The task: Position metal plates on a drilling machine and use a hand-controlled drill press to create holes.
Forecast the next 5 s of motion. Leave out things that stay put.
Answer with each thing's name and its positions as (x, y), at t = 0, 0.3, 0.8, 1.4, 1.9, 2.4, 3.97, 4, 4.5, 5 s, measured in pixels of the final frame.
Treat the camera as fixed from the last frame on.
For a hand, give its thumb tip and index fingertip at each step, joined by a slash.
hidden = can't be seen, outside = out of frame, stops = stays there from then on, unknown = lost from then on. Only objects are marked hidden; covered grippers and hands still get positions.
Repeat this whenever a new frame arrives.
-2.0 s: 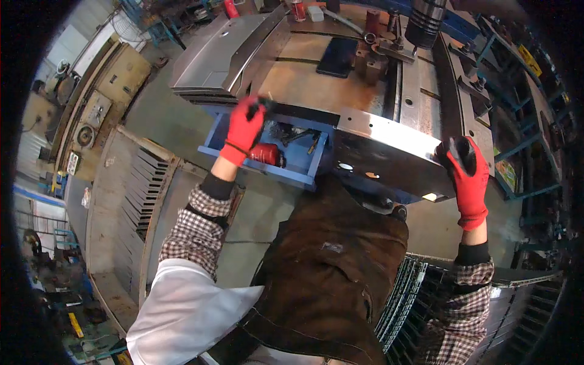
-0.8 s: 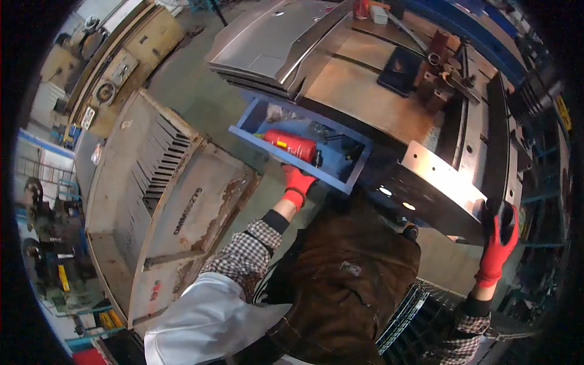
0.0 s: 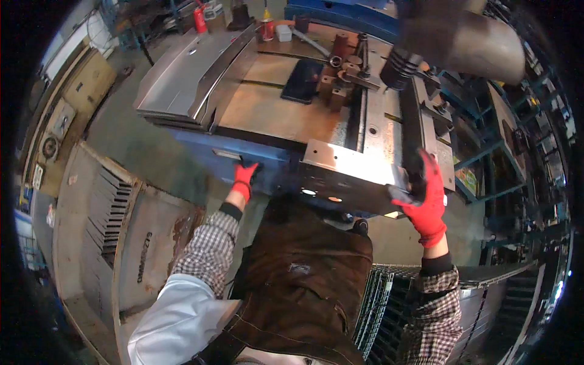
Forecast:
bent steel plate with holes: (351, 178) (355, 183) (340, 217) (404, 231) (394, 189) (378, 188) (364, 186) stops
black drill head on swing arm: (433, 18) (433, 18) (433, 18) (433, 18) (433, 18) (433, 18) (432, 14) (431, 17) (414, 28) (407, 45)
left hand: (256, 162)/(247, 155) (318, 230)/(321, 223) (301, 249)/(305, 218) (359, 244)/(398, 199) (356, 189)/(387, 152) (391, 204)/(417, 174) (390, 200)/(407, 172) (390, 201)/(406, 173) (391, 201)/(407, 172) (395, 199)/(409, 172)
right hand: (390, 197)/(417, 153) (389, 207)/(397, 166) (386, 269)/(412, 240) (383, 287)/(388, 263) (413, 214)/(446, 183) (446, 208)/(471, 171) unknown

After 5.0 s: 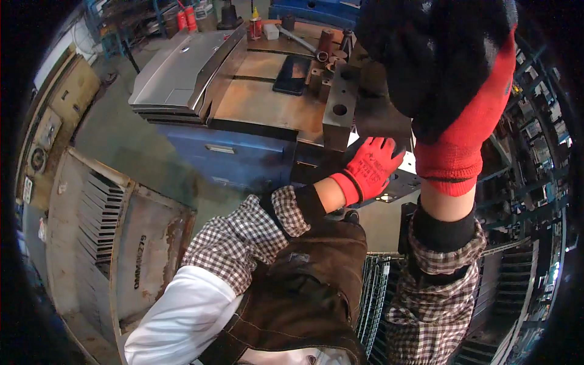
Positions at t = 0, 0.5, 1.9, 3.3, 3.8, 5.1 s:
bent steel plate with holes: (358, 170) (356, 169) (363, 166) (350, 164) (351, 165) (348, 149)
black drill head on swing arm: (397, 36) (396, 46) stops
left hand: (387, 179)/(398, 152) (390, 178)/(397, 153) (397, 178)/(403, 148) (388, 177)/(392, 145) (390, 175)/(394, 143) (310, 141)/(312, 115)

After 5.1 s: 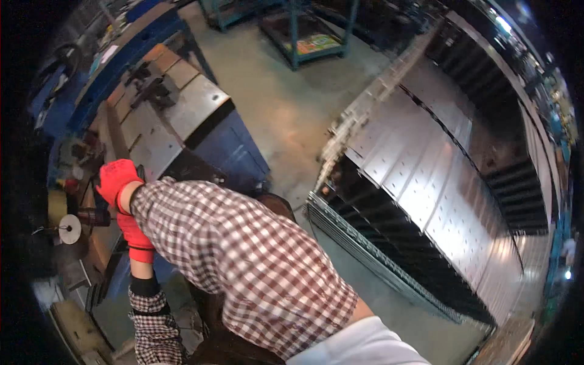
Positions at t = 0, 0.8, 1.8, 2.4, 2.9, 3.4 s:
bent steel plate with holes: (178, 173) (154, 189) (153, 197) (148, 195) stops
left hand: (148, 210)/(132, 194) (163, 206)/(143, 181) (165, 180)/(145, 161) (162, 182)/(142, 162) stops
right hand: (96, 186)/(106, 175) (105, 196)/(108, 178) unknown

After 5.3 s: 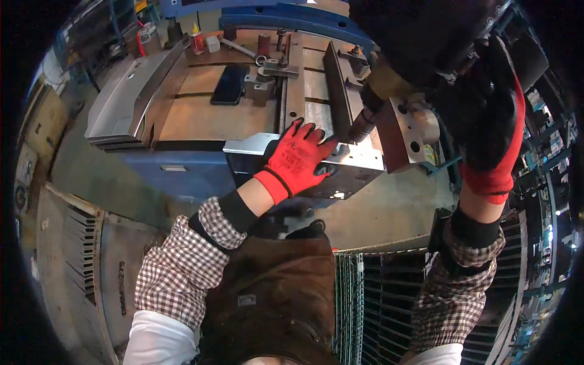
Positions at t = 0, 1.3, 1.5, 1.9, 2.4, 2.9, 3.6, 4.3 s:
right hand: (487, 69)/(477, 30) (489, 81)/(485, 47) (490, 83)/(486, 47) (491, 80)/(488, 45) (490, 74)/(486, 41) (480, 76)/(479, 44) (487, 94)/(490, 66) (364, 158)/(366, 149)

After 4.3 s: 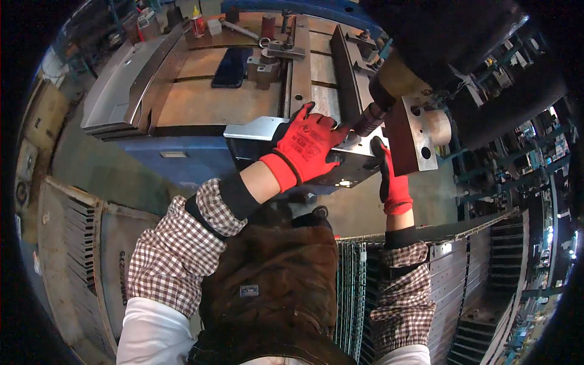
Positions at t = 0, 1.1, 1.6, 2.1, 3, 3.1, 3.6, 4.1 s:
black drill head on swing arm: (427, 42) (427, 42) (427, 42) (427, 42) (431, 34) (433, 34) (444, 13) outside
right hand: (372, 146)/(374, 137) (364, 147)/(377, 133) (366, 142)/(376, 128) (417, 139)/(418, 129) (507, 94)/(523, 77) (500, 90)/(522, 74) (547, 76)/(529, 46) (402, 149)/(411, 134)

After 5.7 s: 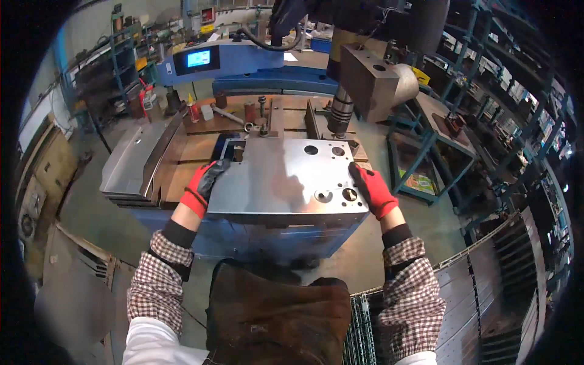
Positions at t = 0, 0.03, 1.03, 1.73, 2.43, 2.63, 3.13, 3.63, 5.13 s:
bent steel plate with holes: (287, 177) (286, 176) (277, 166) stops
black drill head on swing arm: (370, 27) (370, 27) (370, 27) (370, 27) (377, 20) (391, 14) (384, 39) (372, 61) (372, 67)
left hand: (224, 161)/(229, 163) (222, 161)/(228, 162) (320, 210)/(319, 168) (324, 208)/(321, 167) (330, 208)/(321, 172) (331, 206)/(323, 169) stops
right hand: (350, 172)/(350, 173) (349, 172)/(349, 171) (351, 149)/(362, 140) (395, 142)/(400, 129) (438, 20)/outside (439, 17)/outside (440, 33)/(428, 11) (426, 63)/(420, 36) (425, 68)/(420, 50)

